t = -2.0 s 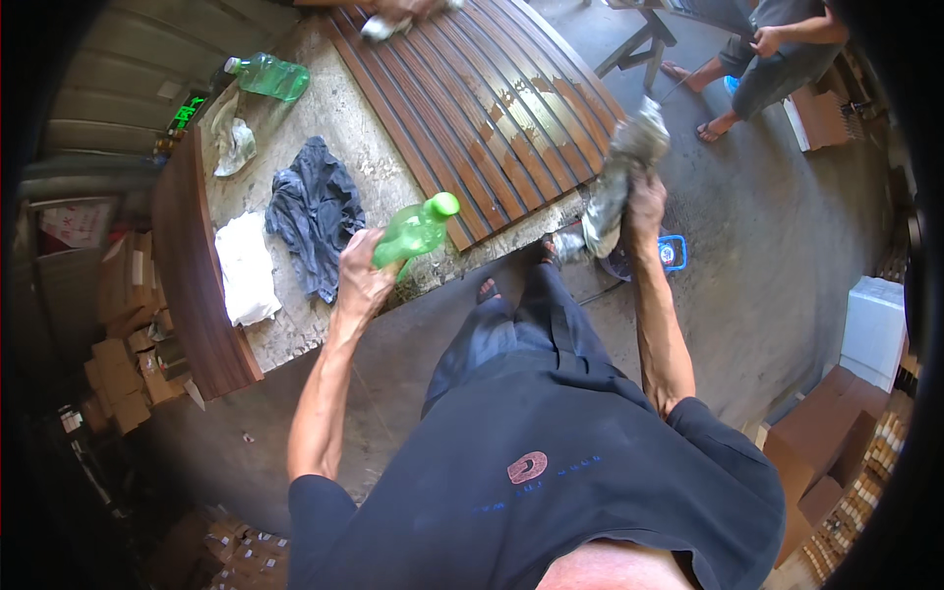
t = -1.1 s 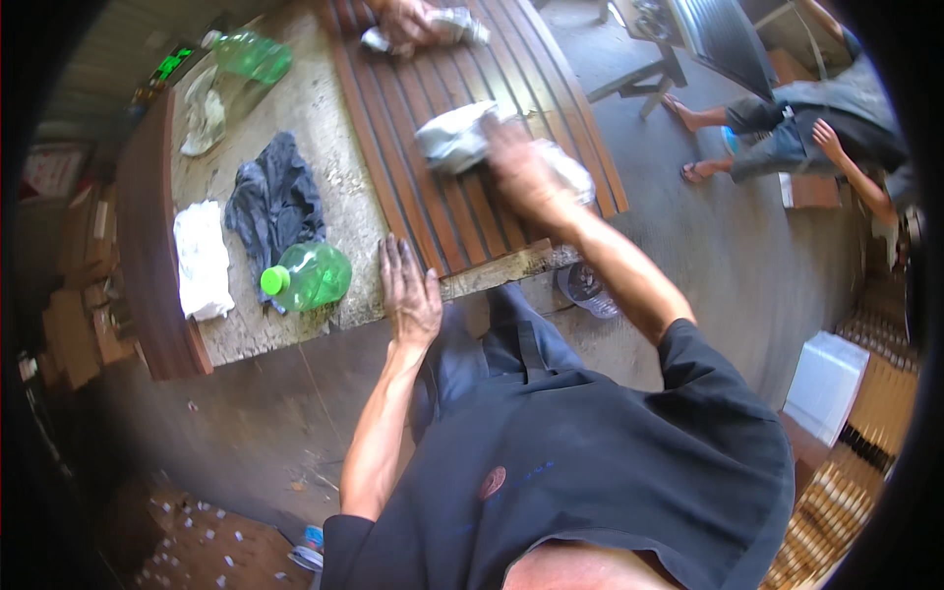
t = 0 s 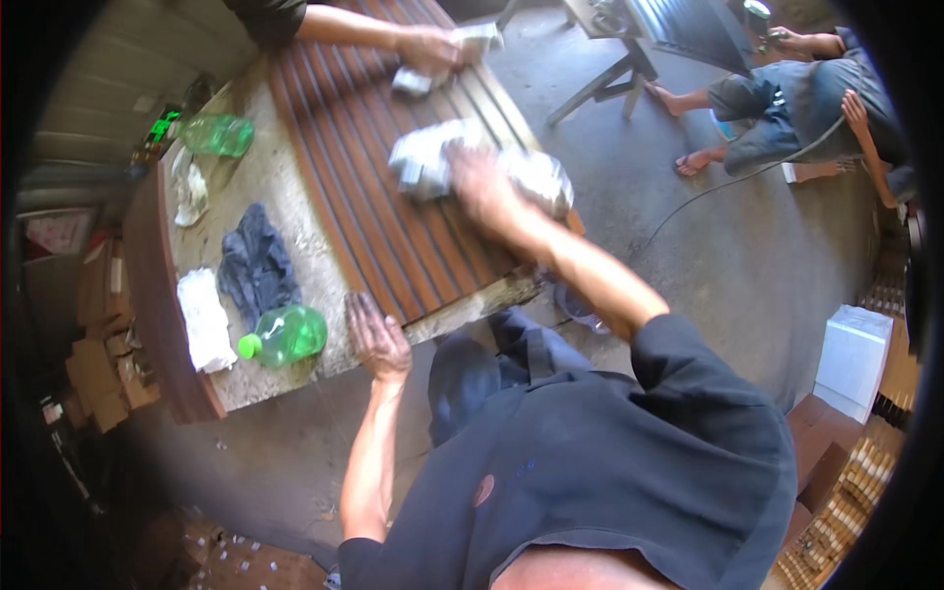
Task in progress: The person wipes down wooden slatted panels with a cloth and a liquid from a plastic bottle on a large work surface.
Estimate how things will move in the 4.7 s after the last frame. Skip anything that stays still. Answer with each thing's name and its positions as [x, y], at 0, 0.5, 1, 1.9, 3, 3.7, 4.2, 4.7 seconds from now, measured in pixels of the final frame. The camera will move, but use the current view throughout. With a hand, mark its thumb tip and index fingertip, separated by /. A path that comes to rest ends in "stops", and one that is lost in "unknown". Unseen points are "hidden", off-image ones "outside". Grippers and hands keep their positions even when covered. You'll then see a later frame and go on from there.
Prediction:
stained white wiping cloth: [475, 165] [448, 207] [424, 217] [354, 212] [396, 253] [461, 81] [521, 182] [507, 200]
left hand: [385, 318]/[361, 294] [384, 311]/[357, 289] [422, 316]/[364, 296] [428, 320]/[367, 304] [420, 312]/[366, 301] [421, 311]/[364, 295] [413, 311]/[368, 293] [414, 308]/[365, 272]
right hand: [466, 191]/[448, 164] [451, 243]/[421, 209] [431, 241]/[391, 222] [358, 234]/[330, 224] [409, 276]/[369, 271] [457, 102]/[438, 76] [521, 197]/[501, 158] [495, 230]/[481, 189]

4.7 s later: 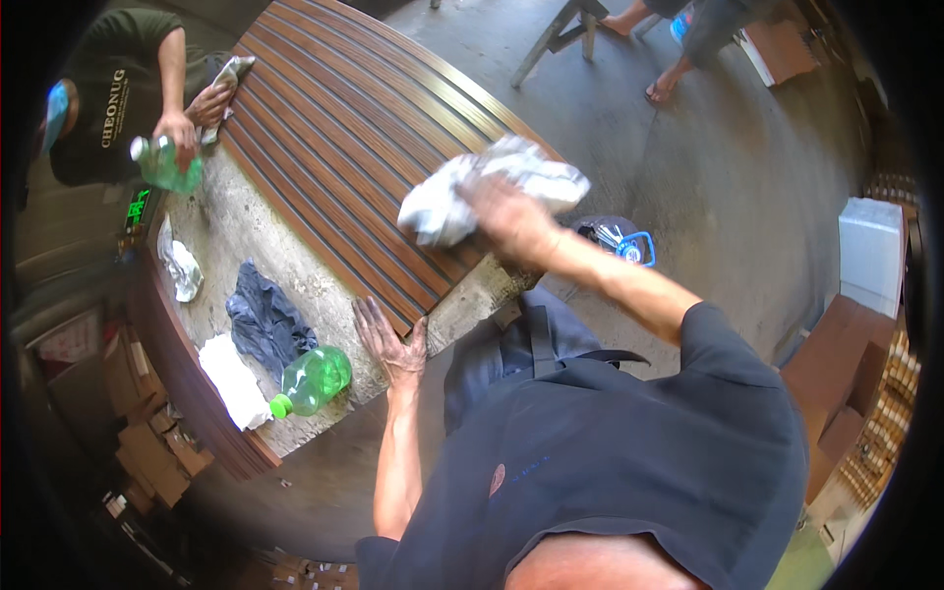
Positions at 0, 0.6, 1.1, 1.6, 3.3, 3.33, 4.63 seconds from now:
stained white wiping cloth: [490, 184] [531, 114] [392, 81] [407, 57] [467, 135] [456, 161] [486, 177]
left hand: [426, 314]/[369, 293] [437, 305]/[376, 282] [438, 304]/[379, 286] [440, 310]/[380, 291] [434, 307]/[374, 289] [435, 306]/[374, 287] [420, 299]/[390, 270]
right hand: [486, 218]/[461, 181] [487, 148]/[477, 107] [390, 102]/[374, 86] [404, 79]/[388, 54] [451, 156]/[422, 127] [458, 192]/[421, 163] [477, 194]/[459, 160]

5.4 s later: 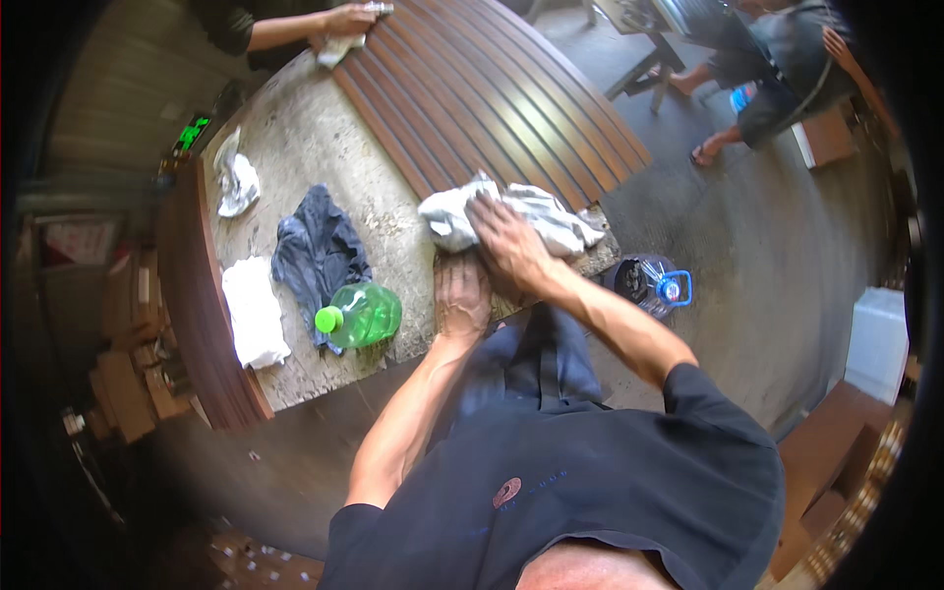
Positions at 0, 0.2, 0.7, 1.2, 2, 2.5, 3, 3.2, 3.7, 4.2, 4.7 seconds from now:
stained white wiping cloth: [509, 215] [471, 140] [436, 111] [574, 69] [671, 151] [635, 182] [533, 204] [551, 218] [524, 221] [595, 185] [617, 117]
left hand: [487, 273]/[472, 241] [494, 268]/[475, 230] [491, 277]/[485, 243] [485, 279]/[478, 244] [491, 263]/[486, 230] [489, 265]/[482, 232] [489, 258]/[479, 226] [493, 261]/[472, 230] [488, 233]/[484, 216] [552, 200]/[542, 178] [477, 237]/[449, 222]
right hand: [487, 240]/[466, 205] [440, 151]/[427, 125] [413, 125]/[401, 104] [563, 62]/[565, 49] [675, 140]/[663, 152] [629, 180]/[614, 196] [570, 195]/[547, 189] [583, 220]/[560, 200] [560, 191]/[538, 176] [649, 160]/[605, 151] [622, 160]/[610, 147]

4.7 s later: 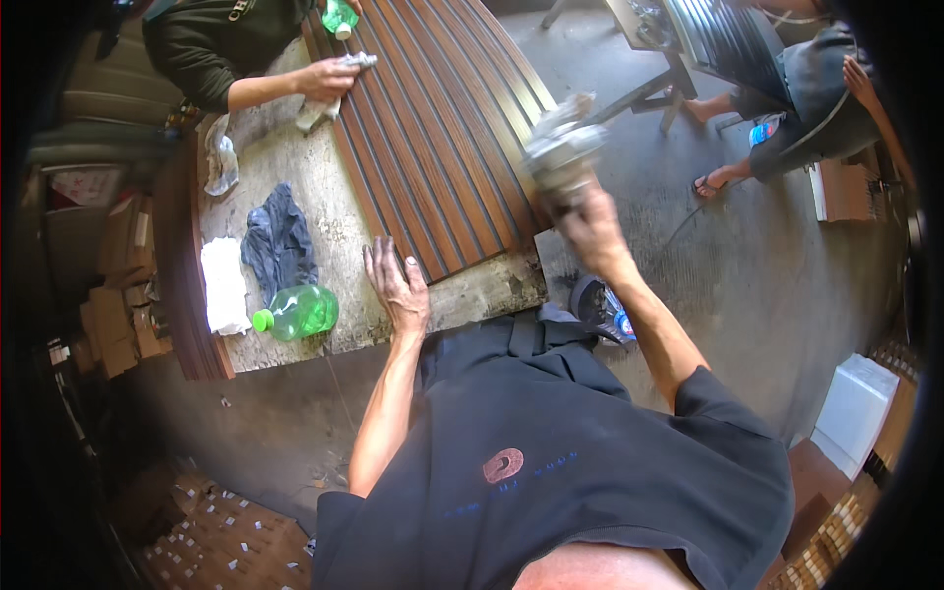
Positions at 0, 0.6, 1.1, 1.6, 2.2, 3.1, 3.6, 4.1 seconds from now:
stained white wiping cloth: [565, 150] [505, 191] [481, 197] [451, 207] [512, 157] [546, 188] [548, 173] [565, 201]
left hand: [408, 255]/[387, 236] [415, 260]/[392, 235] [433, 286]/[397, 263] [431, 288]/[409, 268] [426, 282]/[398, 259] stops
right hand: [560, 199]/[552, 182] [501, 243]/[487, 198] [478, 245]/[452, 204] [443, 250]/[414, 216] [507, 183]/[523, 118] [548, 194]/[544, 160] [552, 174]/[548, 152] [566, 215]/[570, 190]

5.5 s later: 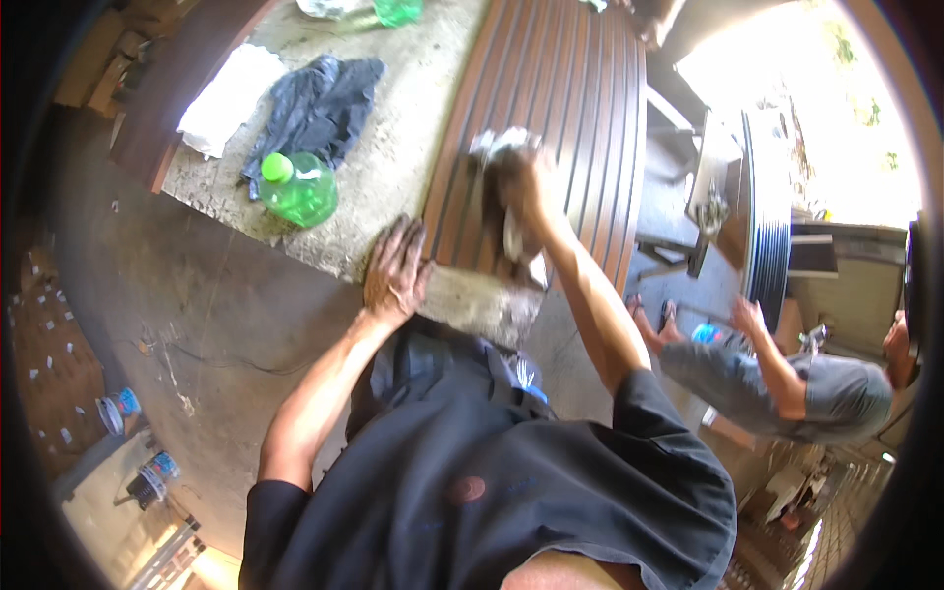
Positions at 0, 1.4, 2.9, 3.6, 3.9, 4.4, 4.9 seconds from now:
stained white wiping cloth: [507, 174] [508, 53] [493, 323] [563, 312] [568, 185] [458, 275] [344, 313]
left hand: [429, 258]/[424, 221] [446, 264]/[431, 234] [434, 259]/[420, 230] [414, 255]/[416, 222] [400, 243]/[409, 211] [408, 250]/[419, 221] [368, 296]/[381, 281]
right hand: [506, 173]/[506, 150] [510, 39]/[510, 30] [498, 276]/[490, 274] [596, 290]/[619, 263] [533, 157]/[596, 154] [511, 252]/[511, 244] [388, 277]/[386, 269]

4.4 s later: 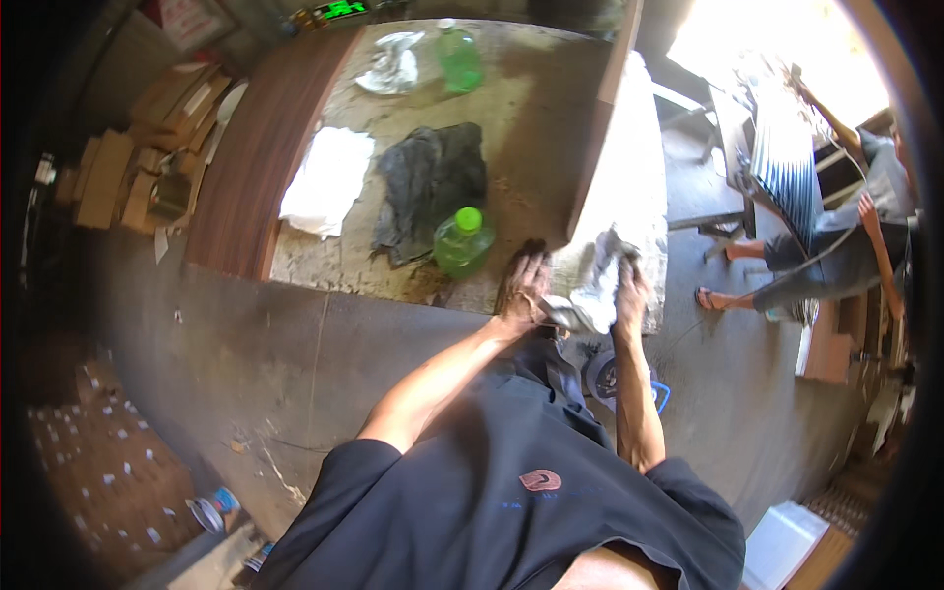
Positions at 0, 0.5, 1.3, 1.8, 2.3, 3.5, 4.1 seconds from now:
stained white wiping cloth: [594, 286] [527, 339] [351, 306] [358, 249] [356, 233] stops
dark gray cloth: [428, 186] [428, 186] [428, 186] [428, 186] [437, 188] [558, 93] [637, 333]
left hand: [539, 281]/[543, 254] [529, 325]/[528, 313] [335, 285]/[329, 281] [350, 212]/[352, 214] [356, 226]/[342, 220] [523, 22]/[566, 27] [575, 293]/[577, 268]
right hand: [624, 256]/[618, 251] [541, 304]/[535, 299] [517, 292]/[508, 287] [536, 249]/[531, 242] [475, 168]/[499, 169] [543, 160]/[559, 136] [617, 314]/[637, 278]

